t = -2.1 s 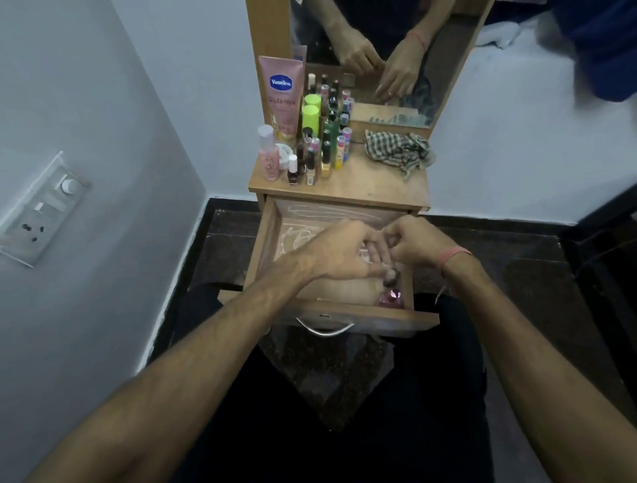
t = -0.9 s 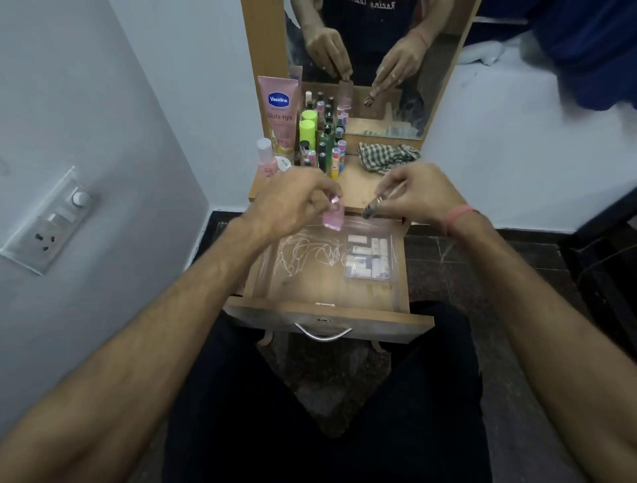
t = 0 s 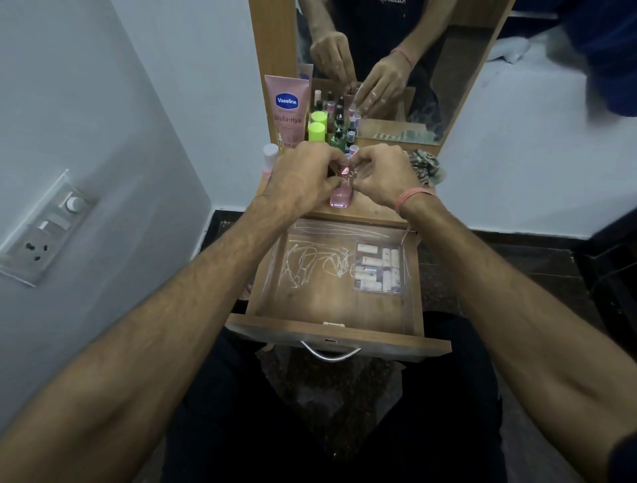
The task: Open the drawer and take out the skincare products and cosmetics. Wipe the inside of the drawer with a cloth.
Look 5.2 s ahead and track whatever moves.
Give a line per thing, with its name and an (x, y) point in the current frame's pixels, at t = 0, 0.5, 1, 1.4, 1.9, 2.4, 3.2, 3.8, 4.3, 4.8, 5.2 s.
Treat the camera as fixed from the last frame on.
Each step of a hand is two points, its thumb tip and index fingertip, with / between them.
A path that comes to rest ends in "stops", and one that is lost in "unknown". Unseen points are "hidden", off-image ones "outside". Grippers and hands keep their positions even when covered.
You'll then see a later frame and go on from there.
clear plastic box of small white items: (378, 268) (378, 268) (374, 268) (381, 263) (375, 253) (401, 211) (389, 200) stops
green checkered cloth: (425, 166) (425, 166) (425, 166) (425, 166) (425, 166) (425, 166) (412, 158) (473, 132) (388, 279) (353, 282) (347, 292)
left hand: (343, 174)/(347, 157) (348, 205)/(339, 185) (356, 273)/(355, 276) (366, 268)/(362, 274) (355, 256)/(350, 256) (378, 213)/(370, 210) (393, 217)/(363, 201) (398, 215)/(365, 201) (387, 237)/(387, 247) (364, 270)/(356, 258) (340, 259)/(345, 260)
right hand: (355, 182)/(349, 169) (365, 197)/(366, 177) (375, 272)/(373, 262) (378, 277)/(376, 266) (374, 282)/(385, 253) (400, 234)/(415, 210) (408, 175)/(413, 156) (489, 132)/(494, 134) (400, 249)/(395, 254) (340, 300)/(348, 292) (357, 279)/(372, 269)

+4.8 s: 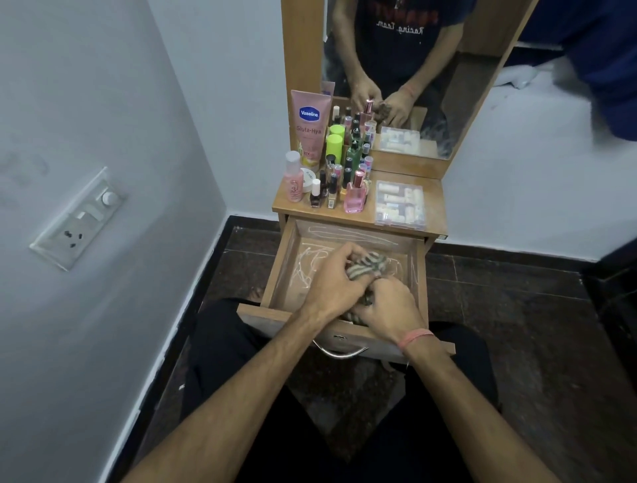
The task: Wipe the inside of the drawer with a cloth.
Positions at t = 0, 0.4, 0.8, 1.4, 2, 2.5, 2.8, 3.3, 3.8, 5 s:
green checkered cloth: (366, 274) (360, 282) (360, 278) (359, 273) (376, 278) (367, 275) (351, 260) (345, 257) (342, 256) (334, 269)
left hand: (374, 271)/(367, 260) (352, 260)/(356, 262) (357, 261)/(354, 257) (340, 278)/(342, 257) (385, 283)/(383, 263) (302, 270)/(290, 226) (316, 271)/(291, 224) (314, 270)/(292, 220) (312, 276)/(291, 222) (313, 276)/(291, 223)
right hand: (350, 298)/(358, 292) (367, 279)/(382, 270) (370, 267)/(368, 273) (370, 292)/(367, 267) (378, 254)/(350, 281) (361, 284)/(368, 263) (356, 267)/(357, 241) (353, 257)/(345, 249) (348, 258)/(347, 256) (343, 268)/(340, 264)

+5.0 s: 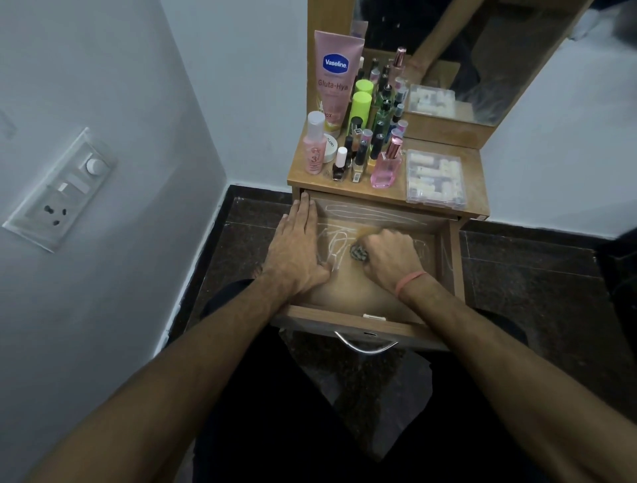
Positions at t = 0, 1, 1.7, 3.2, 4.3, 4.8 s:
green checkered cloth: (359, 252) (366, 300) (352, 291) (329, 292) (349, 268) (345, 265)
left hand: (334, 259)/(309, 198) (333, 262)/(309, 200) (331, 261)/(308, 200) (315, 219)/(306, 199) (322, 284)/(302, 220) (321, 286)/(300, 222)
right hand: (369, 252)/(365, 247) (369, 307)/(353, 302) (355, 296)/(339, 291) (332, 298)/(325, 289) (342, 282)/(332, 265) (346, 270)/(330, 248)

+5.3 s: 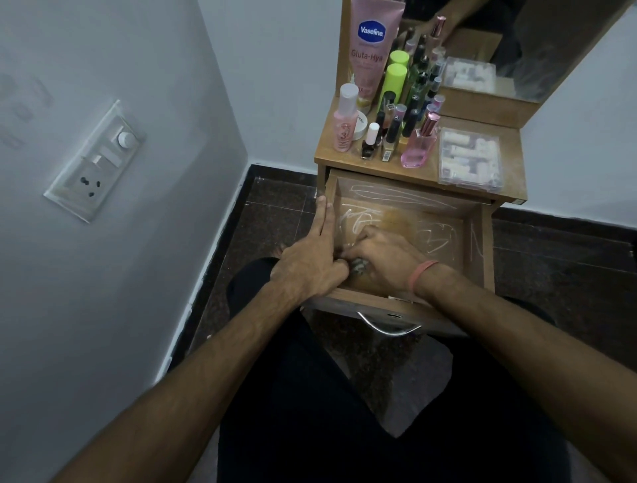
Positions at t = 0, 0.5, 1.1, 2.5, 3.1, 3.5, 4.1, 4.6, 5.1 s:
green checkered cloth: (357, 265) (351, 237) (350, 240) (370, 216) (347, 209) (391, 216) (371, 212) (343, 212) (397, 230)
left hand: (344, 263)/(329, 200) (343, 255)/(325, 201) (350, 251)/(327, 201) (355, 260)/(328, 201) stops
right hand: (349, 263)/(331, 257) (357, 234)/(336, 221) (357, 237)/(339, 223) (374, 217)/(374, 212) (354, 208)/(351, 203) (396, 213)/(389, 201) (374, 209)/(368, 195) (347, 210)/(338, 195) (403, 229)/(394, 213)

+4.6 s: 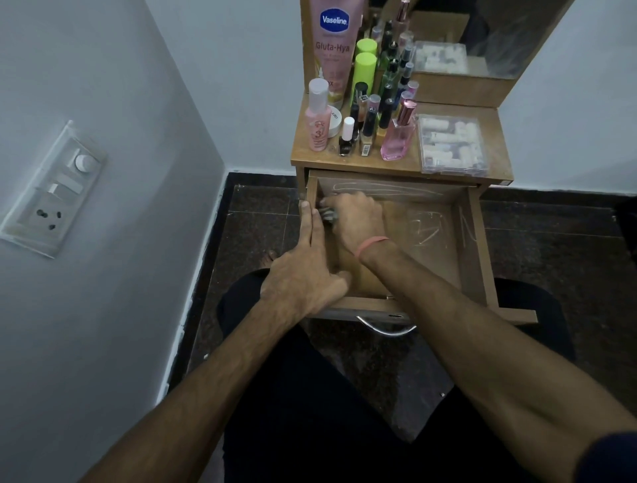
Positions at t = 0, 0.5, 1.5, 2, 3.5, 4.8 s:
green checkered cloth: (328, 214) (386, 227) (397, 286) (439, 286) (429, 268) (398, 217)
left hand: (346, 272)/(315, 206) (347, 268)/(314, 205) (346, 271)/(314, 205) (349, 268)/(317, 205) (370, 291)/(367, 222) (372, 290)/(368, 221)
right hand: (332, 212)/(321, 197) (392, 224)/(381, 209) (411, 286)/(375, 295) (447, 289)/(423, 283) (445, 260)/(443, 265) (406, 213)/(399, 208)

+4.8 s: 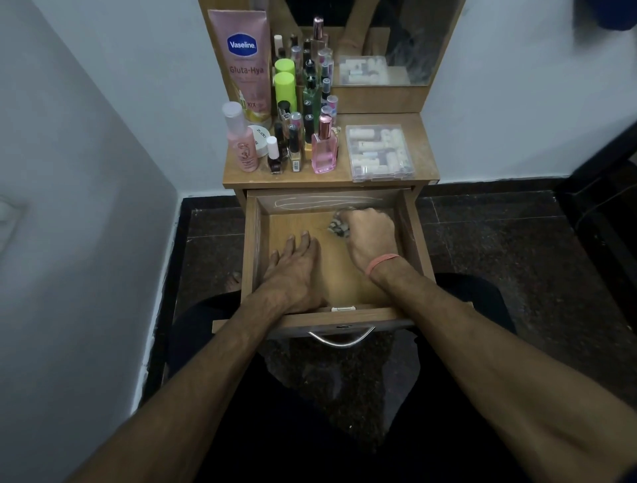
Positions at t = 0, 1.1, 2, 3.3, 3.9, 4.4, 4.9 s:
green checkered cloth: (339, 227) (368, 216) (363, 235) (372, 291) (286, 283) (266, 289) (267, 286)
left hand: (325, 302)/(313, 234) (325, 302)/(311, 234) (324, 303)/(312, 234) (320, 286)/(307, 276) (289, 327)/(274, 303) (281, 352)/(272, 312) (279, 356)/(275, 312)
right hand: (346, 223)/(340, 218) (388, 251)/(385, 260) (370, 229)/(378, 234) (381, 295)/(386, 297) (294, 298)/(279, 277) (271, 299)/(257, 289) (273, 287)/(259, 278)

